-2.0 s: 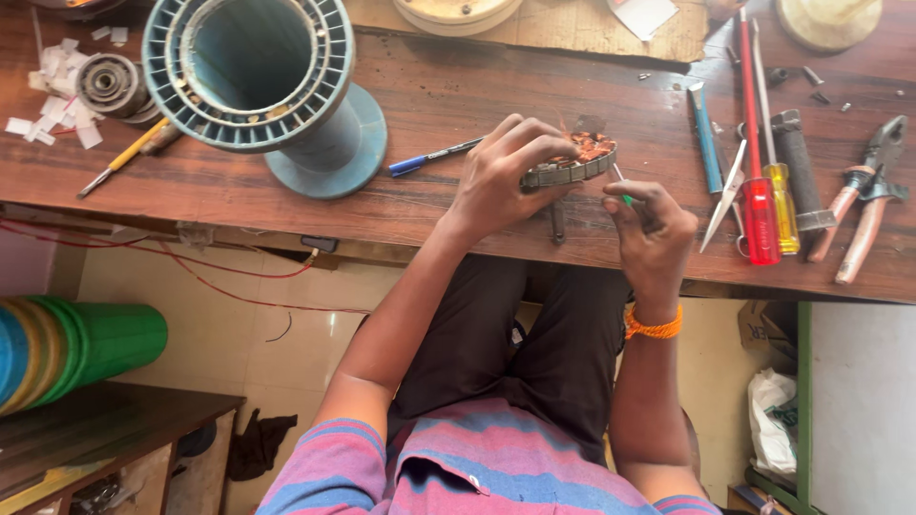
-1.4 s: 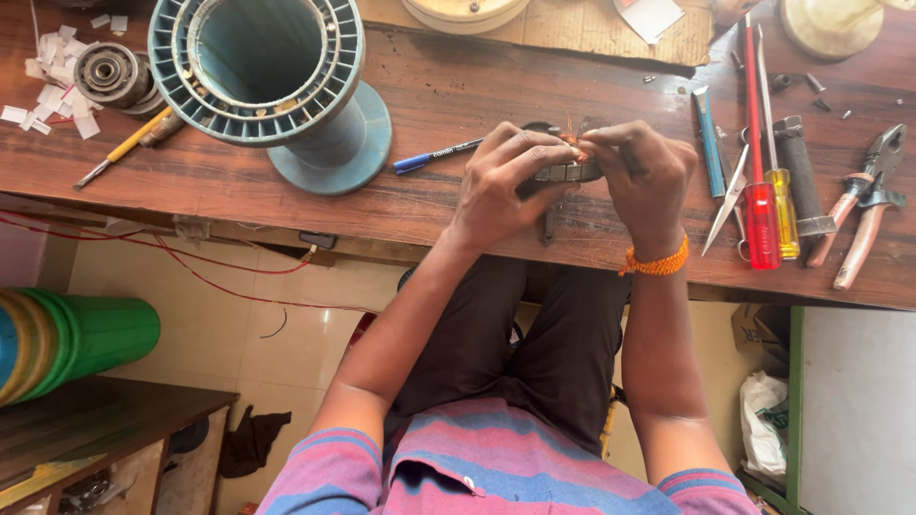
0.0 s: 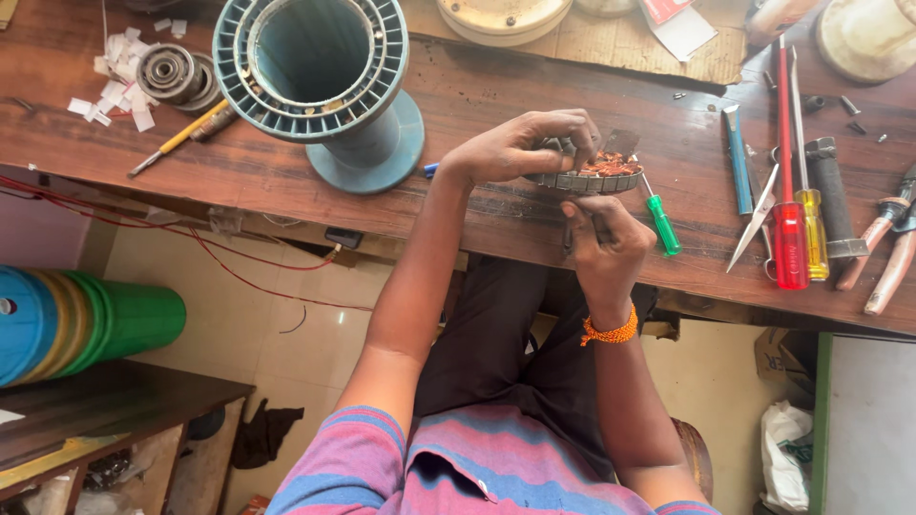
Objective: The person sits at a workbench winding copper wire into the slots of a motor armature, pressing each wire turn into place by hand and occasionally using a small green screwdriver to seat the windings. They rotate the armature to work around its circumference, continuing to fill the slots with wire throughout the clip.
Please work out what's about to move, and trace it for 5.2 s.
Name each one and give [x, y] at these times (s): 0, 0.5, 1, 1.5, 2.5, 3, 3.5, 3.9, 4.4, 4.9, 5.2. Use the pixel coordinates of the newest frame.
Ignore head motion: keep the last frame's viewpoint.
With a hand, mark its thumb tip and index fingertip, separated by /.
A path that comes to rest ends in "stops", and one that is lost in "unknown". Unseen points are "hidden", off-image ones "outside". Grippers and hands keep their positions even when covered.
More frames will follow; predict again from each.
round motor armature with copper windings: [587, 173] [587, 172] [586, 173] [598, 173] [605, 183] [602, 183] [599, 175] [595, 173] [602, 175] stops
left hand: [557, 171]/[578, 163] [591, 207]/[598, 158] [594, 199]/[600, 167] [606, 157]/[612, 146] [601, 209]/[604, 172] [619, 200]/[604, 163] [593, 184]/[599, 164] [585, 215]/[591, 174] [610, 201]/[589, 166] [609, 204]/[591, 170] [607, 205]/[595, 161]
right hand: [569, 202]/[576, 203] [595, 216]/[596, 210] [617, 173]/[623, 168] [617, 131]/[640, 140] [649, 203]/[662, 206] [622, 160]/[637, 161] [606, 192]/[620, 194] [592, 218]/[601, 225] [643, 186]/[660, 191] [625, 169]/[647, 171] [626, 179]/[646, 178]

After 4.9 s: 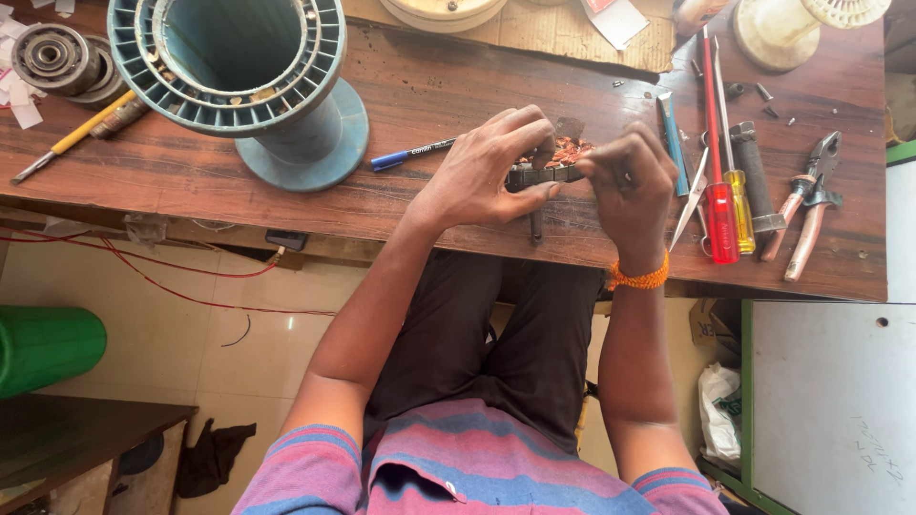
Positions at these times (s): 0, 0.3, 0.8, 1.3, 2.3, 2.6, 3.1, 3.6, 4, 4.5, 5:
left hand: [558, 191]/[539, 158] [556, 191]/[542, 149] [563, 178]/[540, 155] [528, 167]/[541, 155] [554, 187]/[551, 156] [566, 182]/[554, 134] [564, 151]/[566, 149] [535, 168]/[540, 149] [553, 185]/[566, 152] [556, 184]/[551, 153] [549, 157]/[550, 148]
right hand: [571, 156]/[591, 157] [572, 165]/[591, 164] [561, 133]/[575, 132] [549, 170]/[569, 171] [584, 161]/[593, 162] [569, 139]/[578, 135] [568, 126]/[590, 137] [537, 202]/[547, 211] [581, 196]/[584, 195] [570, 139]/[577, 138] [564, 136]/[581, 138]

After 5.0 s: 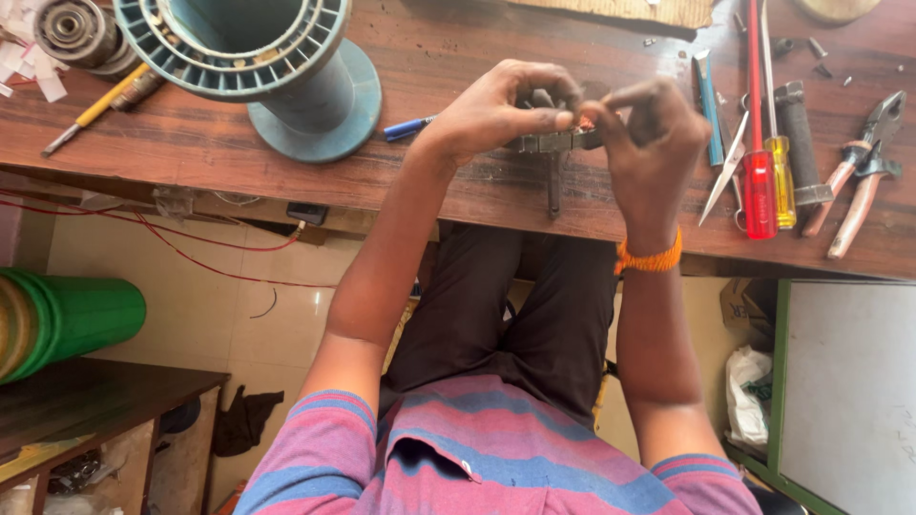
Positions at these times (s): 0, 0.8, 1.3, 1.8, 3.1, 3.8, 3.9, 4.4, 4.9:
left hand: [572, 126]/[575, 115] [565, 165]/[578, 117] [572, 154]/[568, 119] [586, 114]/[581, 111] [572, 154]/[554, 116] [583, 125]/[570, 95] [588, 120]/[583, 94] [549, 137]/[559, 121] [547, 173]/[570, 122]
right hand: [589, 102]/[607, 103] [566, 187]/[572, 189] [601, 125]/[609, 121] [592, 90]/[615, 92] [600, 170]/[605, 167] [587, 94]/[596, 88] [588, 93]/[602, 90] [557, 158]/[568, 159] [549, 190]/[550, 189]

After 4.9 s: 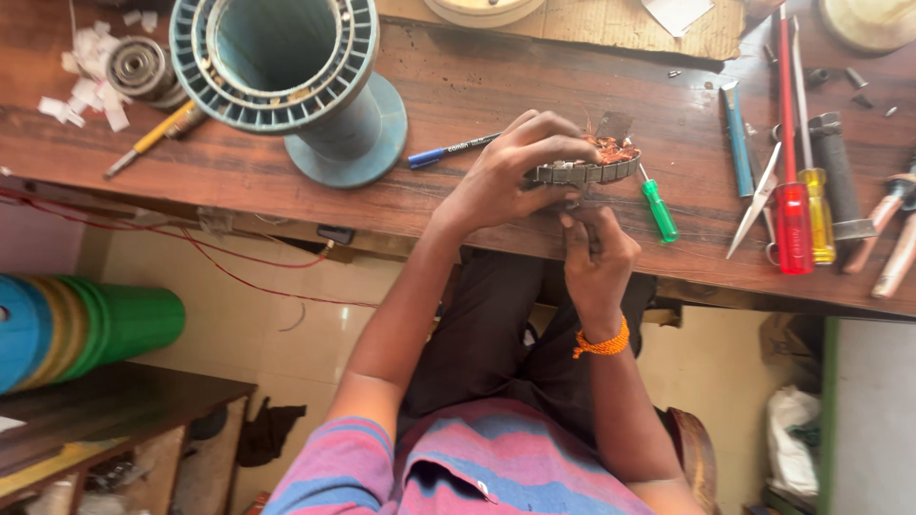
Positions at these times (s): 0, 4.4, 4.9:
right hand: [572, 217]/[574, 216] [613, 191]/[621, 187] [604, 199]/[611, 201]

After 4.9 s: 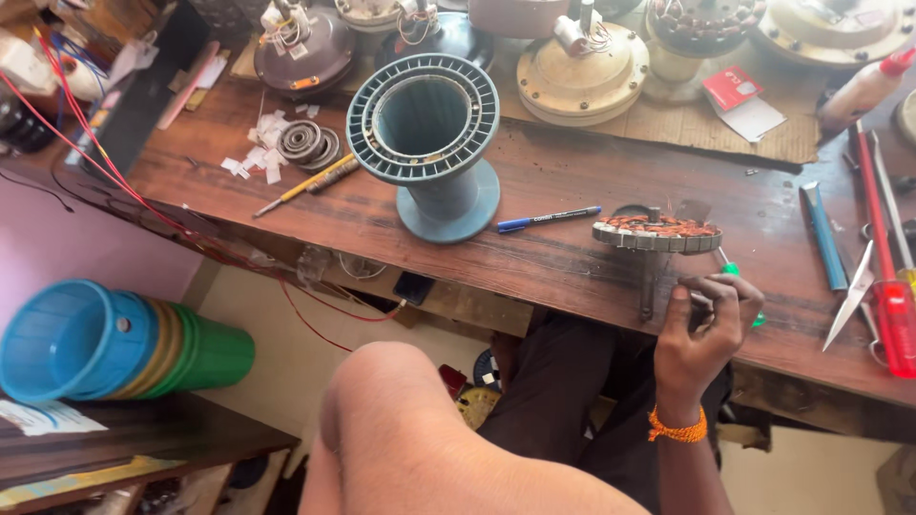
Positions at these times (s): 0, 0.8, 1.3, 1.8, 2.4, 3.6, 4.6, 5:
small green screwdriver: [731, 273] [726, 290] [828, 399] [819, 424] [763, 315] [728, 322] [770, 270] [778, 261]
right hand: [678, 287]/[685, 290] [736, 317]/[756, 303] [877, 430]/outside [742, 382]/[774, 376] [705, 284]/[743, 268] [678, 279]/[692, 279] [707, 262]/[716, 247] [708, 260]/[718, 244]

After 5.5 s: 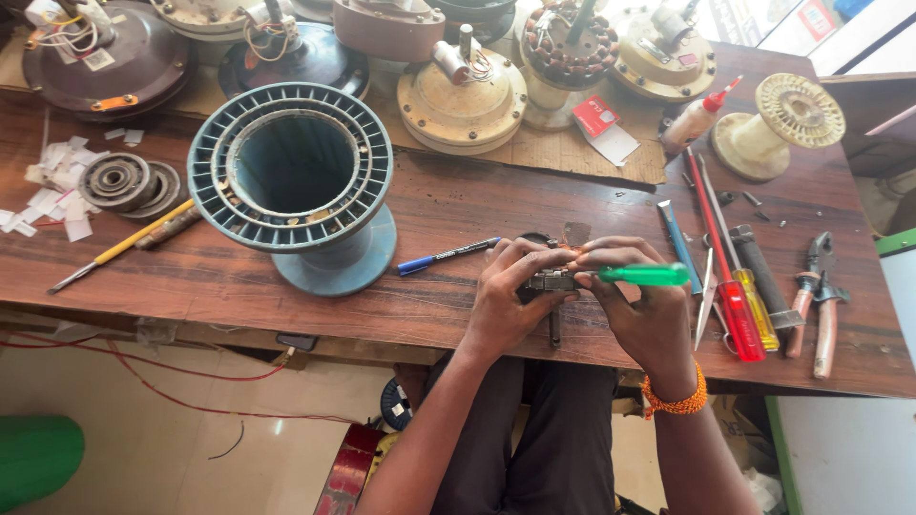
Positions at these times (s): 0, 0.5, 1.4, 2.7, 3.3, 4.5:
round motor armature with copper windings: [560, 272] [561, 270] [560, 265] [534, 263] stops
small green screwdriver: [630, 275] [655, 315] [620, 328] [633, 279] stops
left hand: [573, 297]/[569, 255] [564, 300]/[567, 261] [558, 288]/[564, 257] [501, 285]/[520, 245] [530, 287]/[543, 254] [533, 283]/[535, 252]
right hand: [578, 274]/[581, 256] [596, 298]/[609, 291] [567, 295]/[576, 294] [554, 333]/[556, 326] [533, 319]/[530, 316] [567, 310]/[562, 302]

